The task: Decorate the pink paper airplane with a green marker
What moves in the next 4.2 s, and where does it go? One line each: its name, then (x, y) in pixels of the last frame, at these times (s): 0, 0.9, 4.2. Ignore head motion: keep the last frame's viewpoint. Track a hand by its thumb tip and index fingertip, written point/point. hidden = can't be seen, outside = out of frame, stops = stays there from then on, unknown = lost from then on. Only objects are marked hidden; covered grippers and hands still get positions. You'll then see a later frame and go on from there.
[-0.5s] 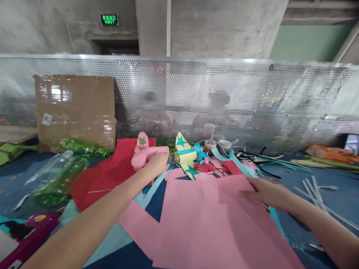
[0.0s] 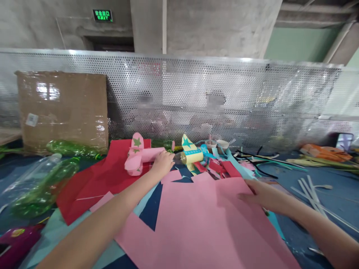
large pink paper sheet: (216, 224) (212, 223) (207, 229)
pink paper and bottle airplane: (138, 157) (136, 153) (129, 156)
right hand: (238, 195)/(240, 194) (240, 193)/(245, 197) (238, 186)/(234, 186)

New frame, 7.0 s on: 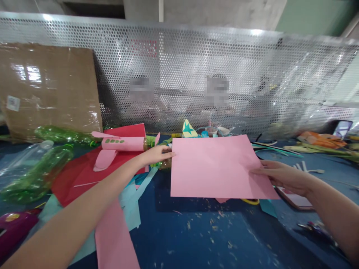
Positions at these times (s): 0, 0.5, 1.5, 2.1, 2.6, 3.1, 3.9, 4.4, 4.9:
large pink paper sheet: (216, 168) (212, 169) (209, 166) (210, 164) (210, 164) (209, 164) (208, 164) (209, 164) (230, 142)
green plastic bottle: (166, 162) (166, 160) (169, 160) (168, 159) (168, 158) (168, 159) (168, 160) (171, 159) (173, 155)
left hand: (178, 157)/(174, 157) (178, 155)/(175, 155) (173, 143)/(173, 154) (179, 163)/(173, 157) (178, 164)/(175, 150) unknown
right hand: (246, 173)/(246, 171) (233, 160)/(232, 146) (207, 169)/(196, 155) (202, 167)/(195, 154) (204, 169)/(199, 153) (205, 169)/(199, 155) (206, 170)/(199, 154) (212, 168)/(203, 153) (244, 127)/(224, 133)

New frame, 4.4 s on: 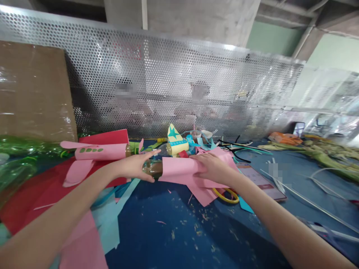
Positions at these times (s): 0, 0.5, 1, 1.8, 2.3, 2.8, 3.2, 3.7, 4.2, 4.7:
large pink paper sheet: (194, 169) (209, 148) (198, 190) (191, 199) (189, 191) (205, 213) (211, 214) (205, 199) stops
left hand: (154, 182)/(160, 150) (175, 160)/(173, 143) (174, 163)/(174, 163) (178, 178)/(177, 164) outside/(195, 226) (182, 268)/(217, 248) (178, 261)/(206, 245) (192, 224)/(177, 241) (181, 229)/(187, 198) (184, 225)/(196, 218)
right hand: (196, 173)/(188, 158) (219, 134)/(204, 140) unknown

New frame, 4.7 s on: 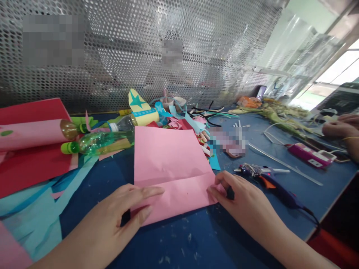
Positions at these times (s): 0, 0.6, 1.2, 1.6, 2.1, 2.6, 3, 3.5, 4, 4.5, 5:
large pink paper sheet: (171, 172) (172, 173) (172, 174) (172, 173) (171, 173) (173, 182) (175, 178) (171, 177) stops
left hand: (148, 205)/(162, 194) (149, 208)/(160, 210) (151, 208)/(158, 209) (139, 211)/(154, 211) (157, 243)/(184, 216) (148, 236)/(146, 242) (151, 220)/(139, 232) (152, 220)/(138, 232) (149, 235)/(182, 223) (166, 266)/(179, 235) outside/(180, 233)
right hand: (212, 188)/(218, 189) (211, 189)/(215, 190) (212, 189)/(214, 189) (211, 189)/(215, 191) (214, 190)/(214, 184) (223, 207)/(225, 210) (218, 195)/(226, 207) (214, 193)/(229, 206) (213, 196)/(230, 207) (221, 195)/(228, 196) (193, 242)/(183, 227)

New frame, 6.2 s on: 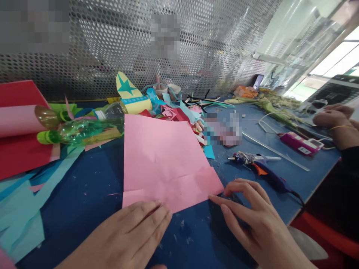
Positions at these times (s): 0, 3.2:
left hand: (162, 260)/(173, 218) (153, 210)/(164, 181)
right hand: (223, 206)/(209, 199) (217, 186)/(210, 176)

